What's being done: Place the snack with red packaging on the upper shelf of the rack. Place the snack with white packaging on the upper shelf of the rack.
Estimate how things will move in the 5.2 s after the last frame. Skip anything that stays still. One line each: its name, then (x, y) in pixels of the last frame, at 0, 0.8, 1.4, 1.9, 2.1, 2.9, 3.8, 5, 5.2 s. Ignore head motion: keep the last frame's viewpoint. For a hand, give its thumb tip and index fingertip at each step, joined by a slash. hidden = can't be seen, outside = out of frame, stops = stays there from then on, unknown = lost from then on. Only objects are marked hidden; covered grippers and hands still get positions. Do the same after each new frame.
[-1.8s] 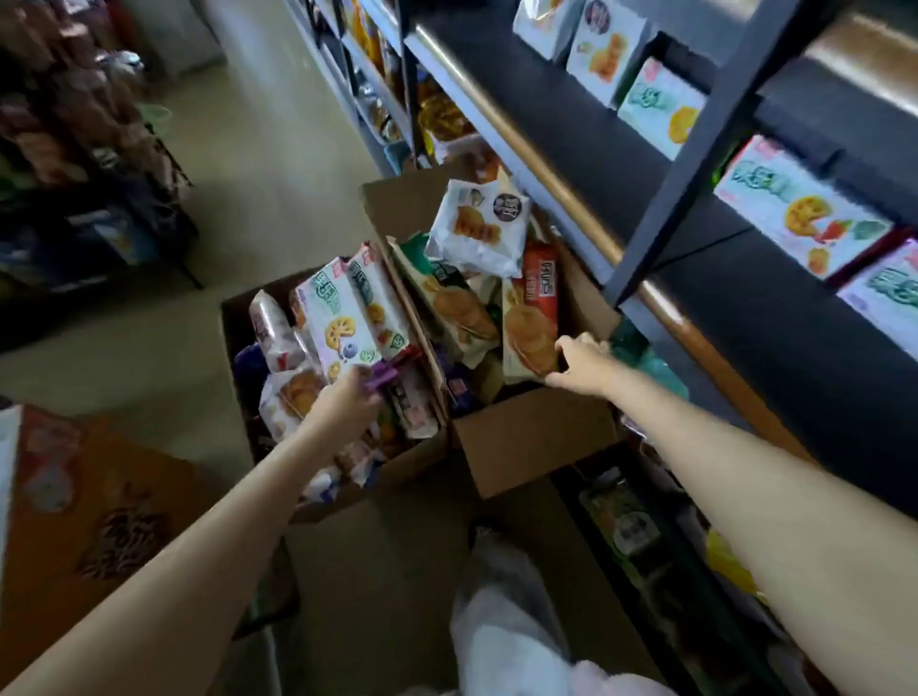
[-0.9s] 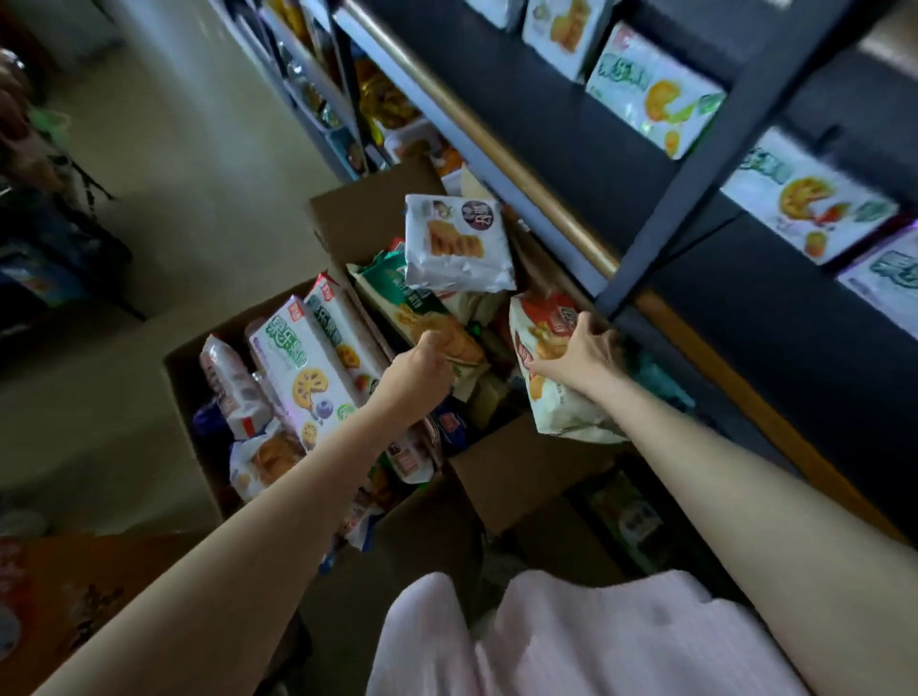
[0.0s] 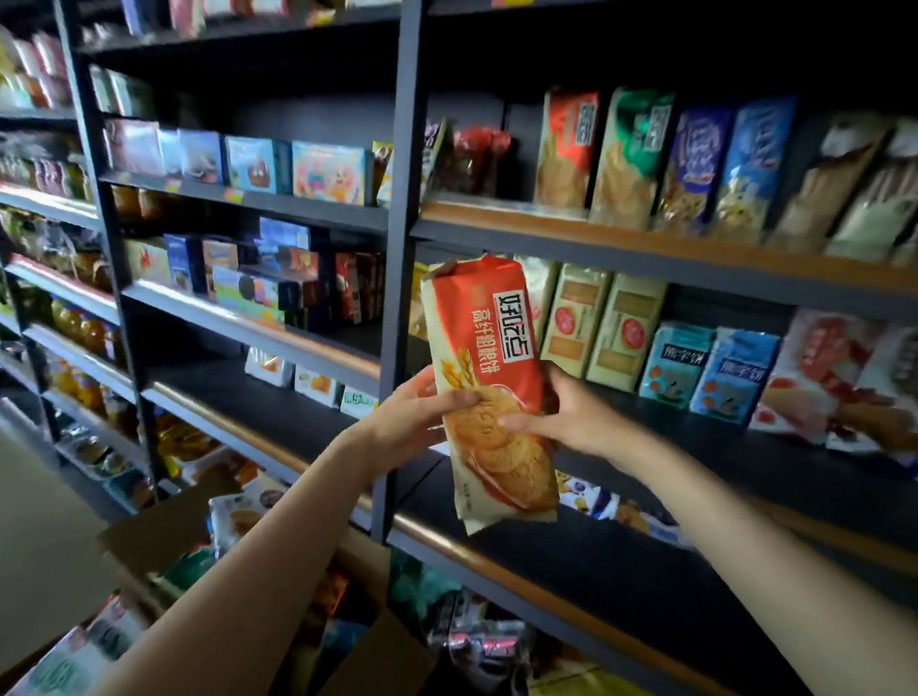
red and cream biscuit pack: (491, 390) (594, 3) (555, 132) (556, 148) (562, 149) stops
square white snack bag: (244, 514) (244, 514) (244, 514) (244, 514) (244, 514) (244, 514) (265, 524) (282, 387) (294, 382)
left hand: (479, 399)/(484, 375) (534, 73)/(536, 61) (537, 144)/(542, 127) (543, 170)/(551, 144) (540, 174)/(551, 153) (330, 276)/(340, 269) (187, 544)/(190, 542) (263, 418)/(269, 393) (263, 418)/(261, 399)
right hand: (492, 419)/(506, 366) (577, 78)/(620, 21) (558, 141)/(577, 118) (565, 175)/(564, 103) (577, 175)/(570, 102) (379, 260)/(375, 237) (284, 529)/(298, 532) (313, 385)/(317, 374) (319, 377)/(321, 368)

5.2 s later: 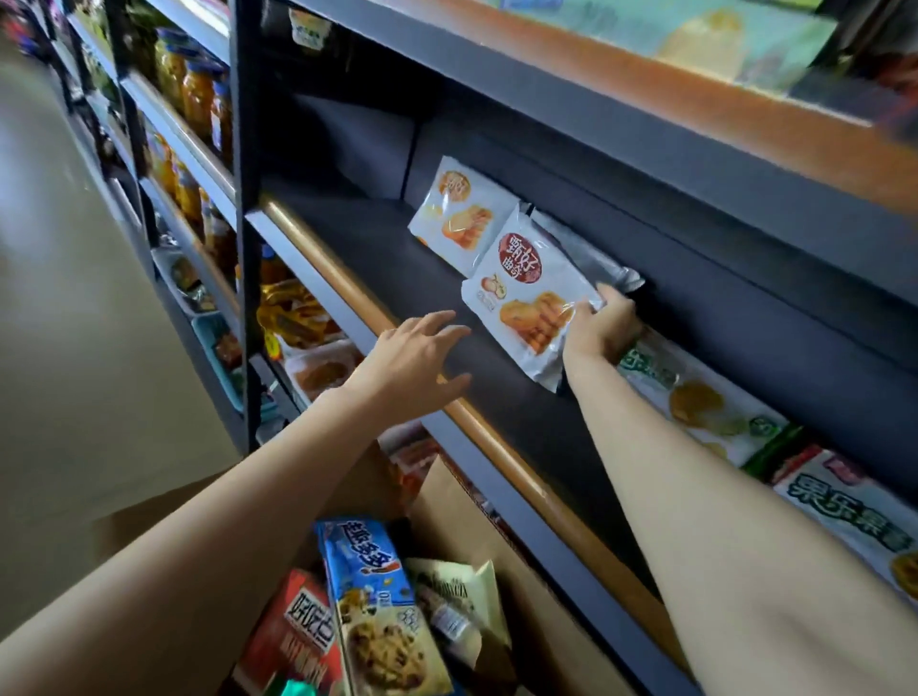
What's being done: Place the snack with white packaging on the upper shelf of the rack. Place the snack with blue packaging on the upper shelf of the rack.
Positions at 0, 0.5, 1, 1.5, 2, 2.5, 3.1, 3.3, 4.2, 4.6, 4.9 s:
blue chocolate chip cookie pack: (380, 610) (380, 610) (364, 621) hidden hidden hidden hidden hidden hidden hidden hidden
left hand: (476, 369)/(473, 317) (444, 380)/(449, 334) (269, 683)/(305, 617) outside/(664, 659) unknown
right hand: (596, 306)/(596, 285) (572, 301)/(596, 260) (310, 667)/(402, 567) unknown

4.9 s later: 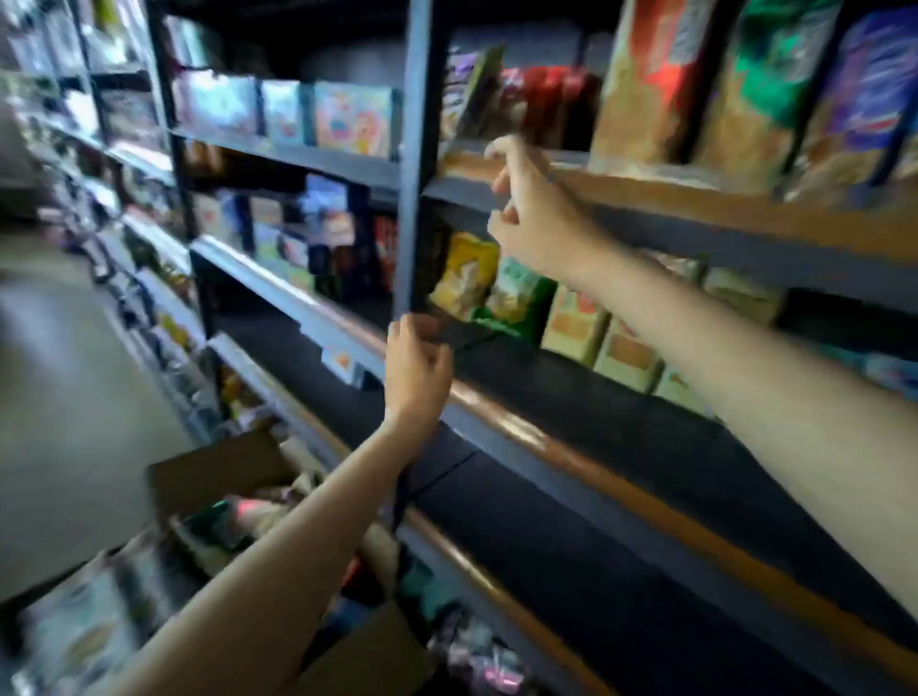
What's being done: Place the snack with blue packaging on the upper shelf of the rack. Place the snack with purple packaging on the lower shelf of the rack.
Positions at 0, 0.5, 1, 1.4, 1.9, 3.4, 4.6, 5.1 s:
white and purple blueberry biscuit pack: (79, 629) (79, 629) (60, 676) (197, 446) (511, 131) (440, 536) (545, 525) (572, 506)
left hand: (436, 345)/(431, 330) (61, 606)/(56, 603) (15, 690)/outside (149, 453)/(151, 456) (376, 139)/(357, 125) (360, 543)/(366, 539) (455, 543)/(469, 519) (453, 554)/(464, 548)
right hand: (496, 212)/(489, 157) (181, 565)/(195, 561) (50, 677)/(107, 635) (185, 433)/(190, 409) (537, 92)/(535, 27) (455, 544)/(453, 525) (553, 528)/(552, 516) (576, 531)/(569, 482)

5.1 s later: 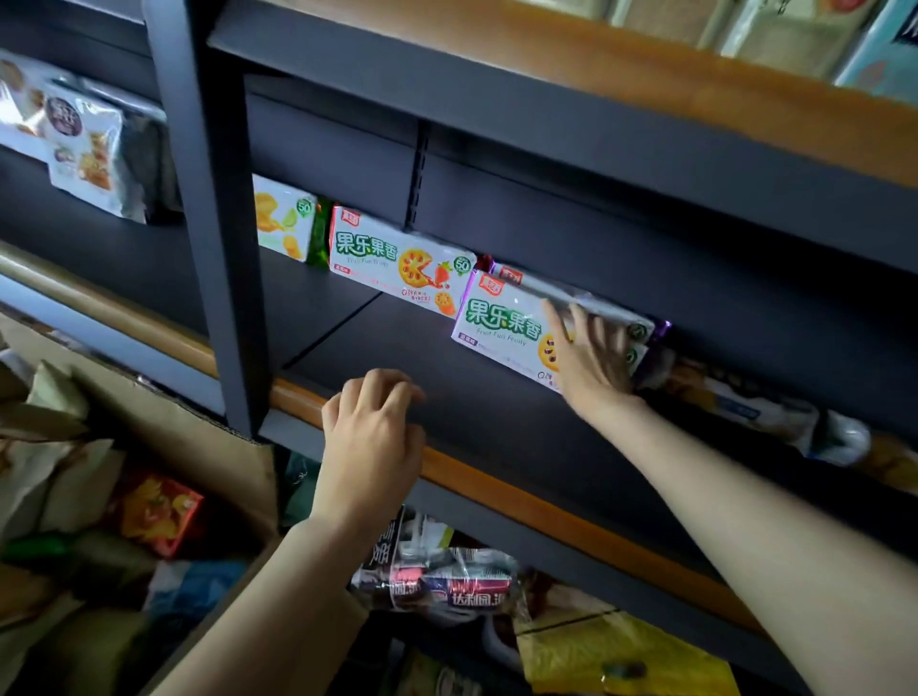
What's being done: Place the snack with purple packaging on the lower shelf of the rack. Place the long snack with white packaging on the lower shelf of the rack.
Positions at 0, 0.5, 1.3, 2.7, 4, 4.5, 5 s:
white and red strawberry biscuit pack: outside outside outside (464, 367) (388, 276) stops
left hand: (405, 418)/(418, 408) (291, 487)/(306, 457) outside (211, 381)/(245, 367) outside/(28, 551) unknown
right hand: (563, 360)/(550, 292) (414, 403)/(398, 330) outside (522, 401)/(532, 365) (173, 433)/(150, 405) outside outside

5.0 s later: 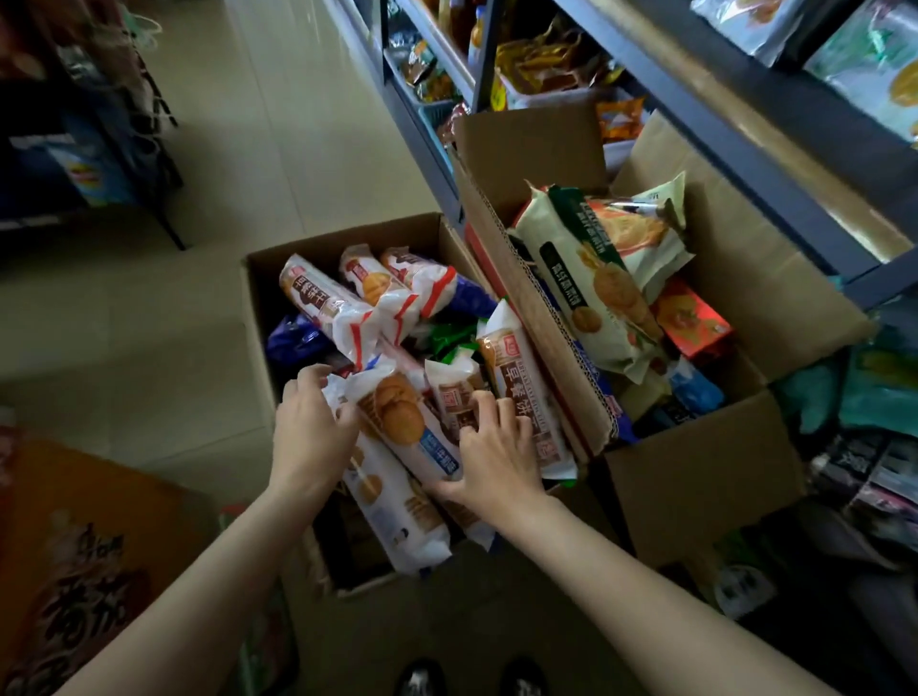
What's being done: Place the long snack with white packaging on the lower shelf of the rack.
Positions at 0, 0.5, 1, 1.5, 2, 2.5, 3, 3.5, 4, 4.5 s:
long white biscuit pack with blue label: (419, 442) (543, 443) outside outside outside hidden outside outside outside outside
left hand: (345, 401)/(329, 366) (472, 295)/(438, 297) outside outside outside unknown
right hand: (423, 472)/(458, 432) (490, 436)/(527, 434) outside outside unknown

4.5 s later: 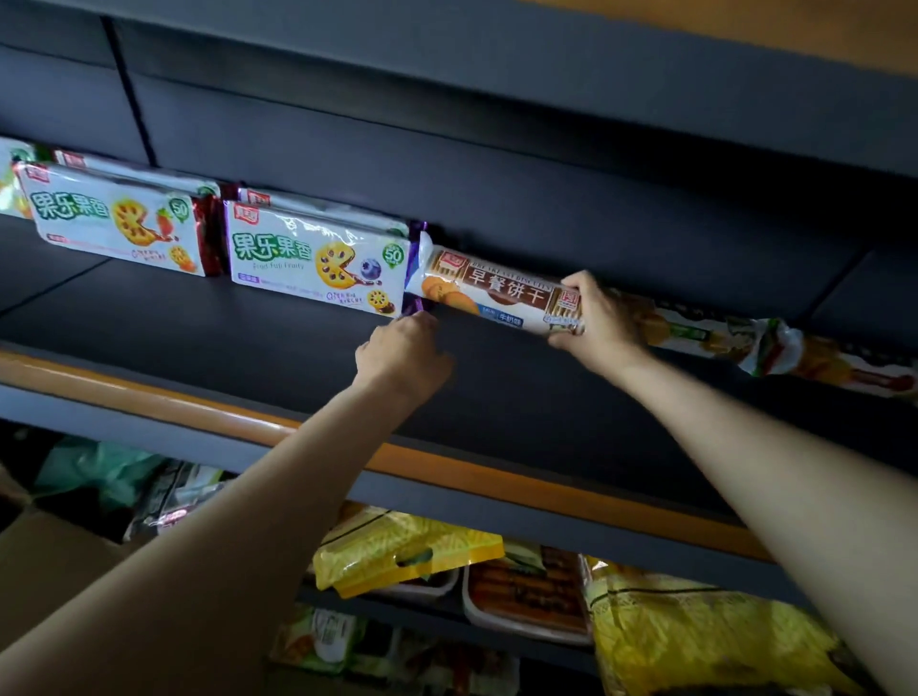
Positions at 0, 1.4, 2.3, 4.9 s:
long white biscuit pack with blue label: (502, 294) hidden hidden (530, 317)
right hand: (551, 337)/(563, 285) outside unknown

